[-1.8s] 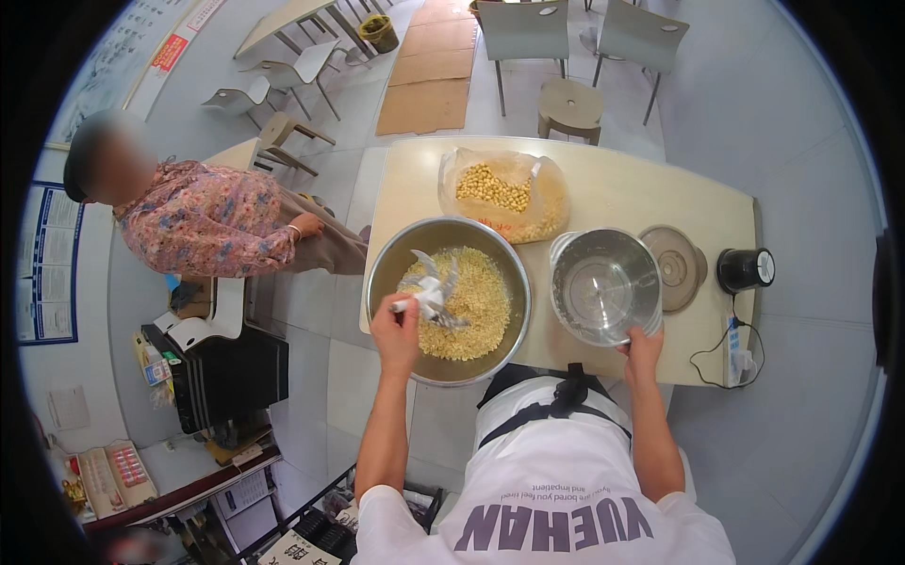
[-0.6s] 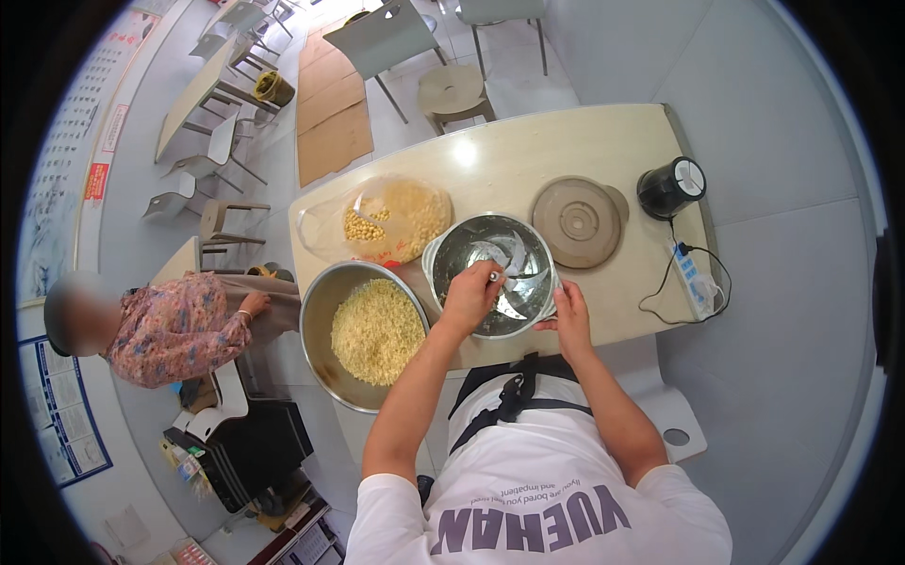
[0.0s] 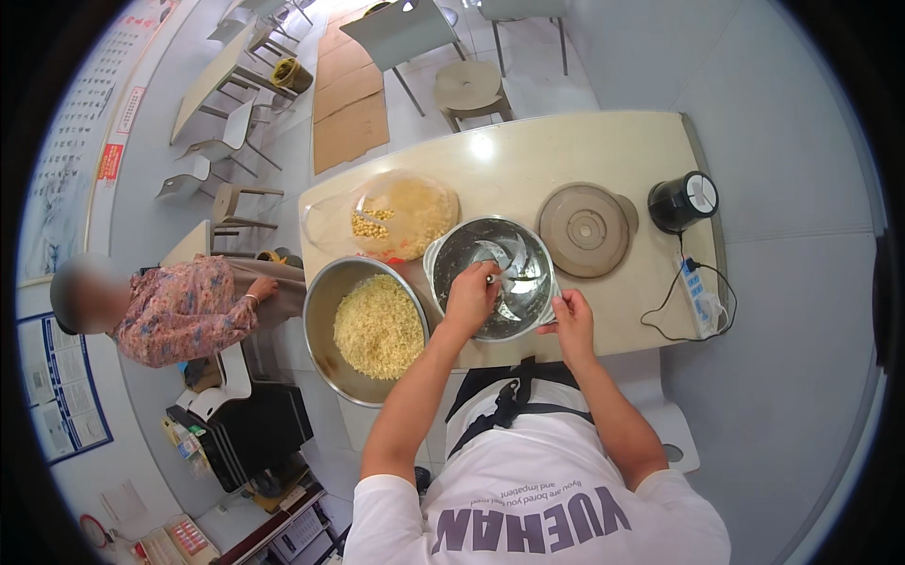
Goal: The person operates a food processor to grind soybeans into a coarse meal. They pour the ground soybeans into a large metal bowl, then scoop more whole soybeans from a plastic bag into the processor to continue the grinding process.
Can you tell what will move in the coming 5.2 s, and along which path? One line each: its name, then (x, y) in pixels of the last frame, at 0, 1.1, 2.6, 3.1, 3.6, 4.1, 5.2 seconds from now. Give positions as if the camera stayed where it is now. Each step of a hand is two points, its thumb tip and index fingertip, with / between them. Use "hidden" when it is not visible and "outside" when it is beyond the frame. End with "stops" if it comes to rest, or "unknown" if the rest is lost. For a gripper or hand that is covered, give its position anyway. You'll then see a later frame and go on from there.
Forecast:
left hand: (501, 282)/(497, 271) (320, 221)/(318, 221) (406, 198)/(407, 200) (373, 191)/(379, 194) (468, 234)/(471, 232) (496, 272)/(491, 261) (492, 284)/(497, 269)
right hand: (554, 297)/(549, 296) (355, 238)/(345, 235) (402, 189)/(402, 189) (382, 192)/(379, 192) (481, 238)/(476, 229) (518, 284)/(514, 269) (514, 298)/(511, 292)

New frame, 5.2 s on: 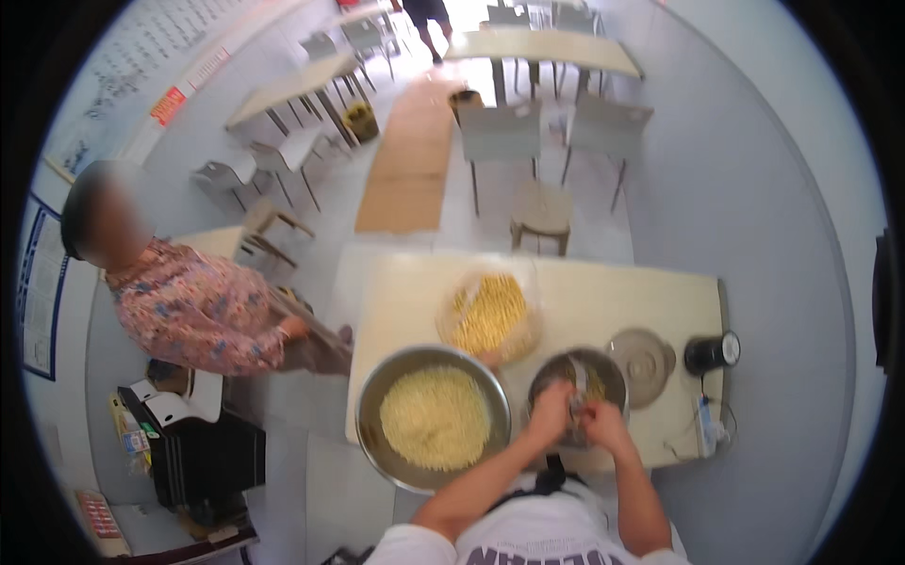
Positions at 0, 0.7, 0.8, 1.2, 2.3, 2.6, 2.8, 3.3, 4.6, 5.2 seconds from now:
left hand: (564, 397)/(571, 386) (457, 306)/(449, 281) (446, 303)/(434, 276) (466, 319)/(468, 315) (484, 297)/(489, 301) (481, 292)/(480, 294) (477, 282)/(474, 281) (547, 334)/(544, 327) (568, 388)/(567, 384) (561, 394)/(572, 380)
right hand: (585, 412)/(580, 407) (537, 255)/(531, 254) (532, 249)/(526, 248) (552, 274)/(549, 272) (496, 296)/(497, 297) (495, 292)/(494, 292) (490, 283)/(491, 281) (565, 336)/(561, 331) (584, 397)/(583, 391) (601, 399)/(596, 393)

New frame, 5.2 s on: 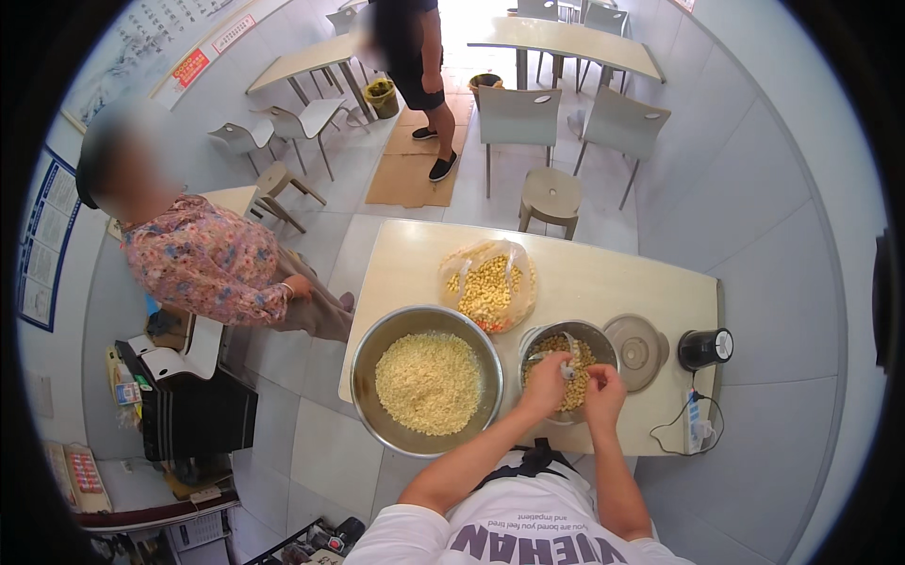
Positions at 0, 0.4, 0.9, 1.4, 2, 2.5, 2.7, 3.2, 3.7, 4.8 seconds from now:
left hand: (555, 368)/(567, 355) (481, 286)/(485, 281) (484, 283)/(479, 271) (489, 281)/(482, 277) (494, 270)/(492, 277) (482, 261)/(488, 266) (513, 276)/(520, 282) (572, 355)/(573, 350) (566, 368)/(568, 362) (560, 378)/(562, 375)
right hand: (594, 377)/(590, 371) (501, 291)/(495, 284) (493, 291)/(498, 280) (501, 292)/(517, 288) (497, 272)/(497, 272) (492, 268)/(491, 265) (524, 288)/(522, 282) (589, 364)/(587, 356) (587, 383)/(586, 375) (587, 375)/(585, 367)

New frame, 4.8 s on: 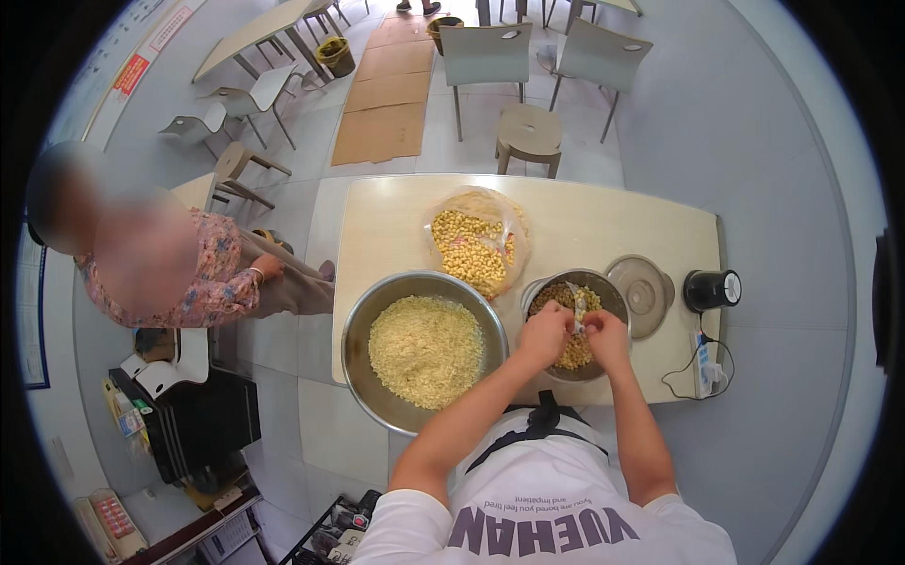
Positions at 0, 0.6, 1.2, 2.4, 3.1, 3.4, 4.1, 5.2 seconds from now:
clear plastic soybean bag with red print: (477, 242) (471, 247) (471, 245) (462, 226) (462, 233) (464, 237) stops
left hand: (563, 332)/(565, 328) (543, 315)/(550, 310) (452, 246)/(452, 235) (410, 244)/(417, 210) (432, 258)/(432, 254) (459, 227)/(456, 232) (465, 216)/(466, 218) (487, 254)/(490, 257)
right hand: (591, 325)/(588, 317) (494, 243)/(508, 206) (517, 221)/(511, 226) (558, 199)/(553, 194) (489, 234)/(489, 224) (487, 228)/(492, 228) (475, 219)/(471, 218) (502, 264)/(497, 256)

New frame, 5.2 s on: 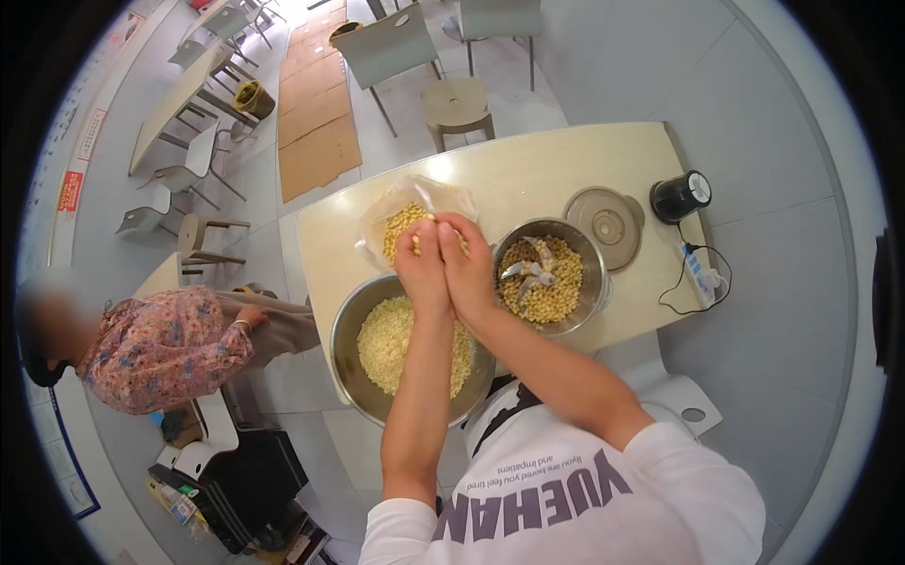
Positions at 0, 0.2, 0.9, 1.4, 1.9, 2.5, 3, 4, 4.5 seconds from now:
clear plastic soybean bag with red print: (414, 223) (414, 223) (414, 223) (414, 223) (414, 223) (414, 223) (434, 221) (547, 236) (549, 256)
left hand: (431, 231)/(437, 233) (506, 229)/(508, 229) (517, 269)/(523, 260) (524, 284)/(532, 265) (555, 276)/(545, 275) (535, 274)/(523, 259) (410, 179)/(410, 181) (469, 217)/(468, 210) (515, 231)/(514, 228)
right hand: (448, 235)/(443, 229) (522, 236)/(516, 228) (565, 269)/(553, 255) (565, 276)/(553, 265) (588, 263)/(581, 250) (593, 261)/(596, 239) (417, 214)/(405, 179) (614, 198)/(600, 202) (574, 240)/(563, 239)

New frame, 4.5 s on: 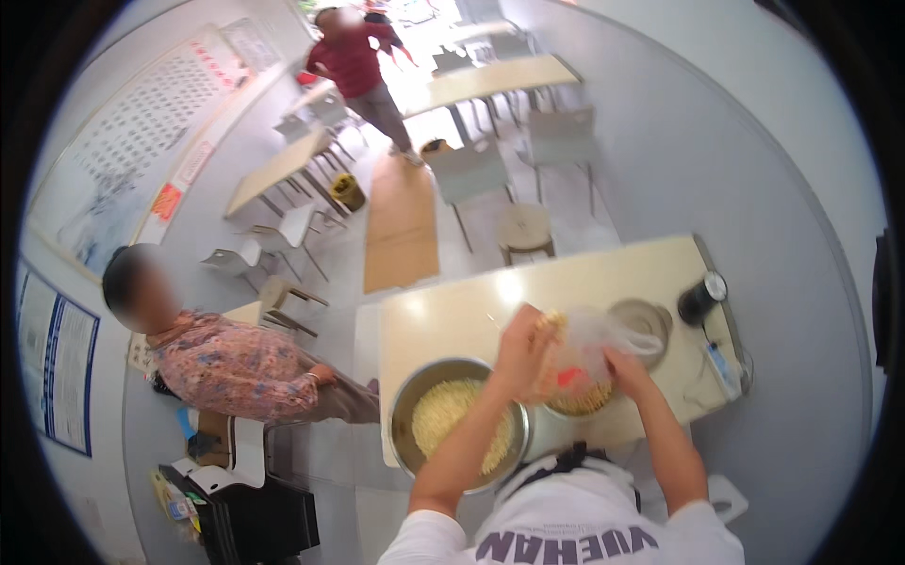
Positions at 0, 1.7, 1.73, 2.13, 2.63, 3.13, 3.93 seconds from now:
clear plastic soybean bag with red print: (578, 352) (572, 373) (570, 374) (570, 374) (583, 362) (588, 354) (610, 348)
left hand: (545, 323)/(544, 322) (536, 388)/(534, 380) (535, 391)/(532, 383) (527, 383)/(516, 381) (545, 365)/(537, 362) (562, 343)/(555, 340) (583, 329)/(578, 322)
right hand: (601, 340)/(593, 341) (619, 341)/(616, 336) (619, 343)/(616, 338) (619, 346)/(621, 343) (632, 337)/(631, 336) (636, 339)/(636, 336) (660, 319)/(656, 320)

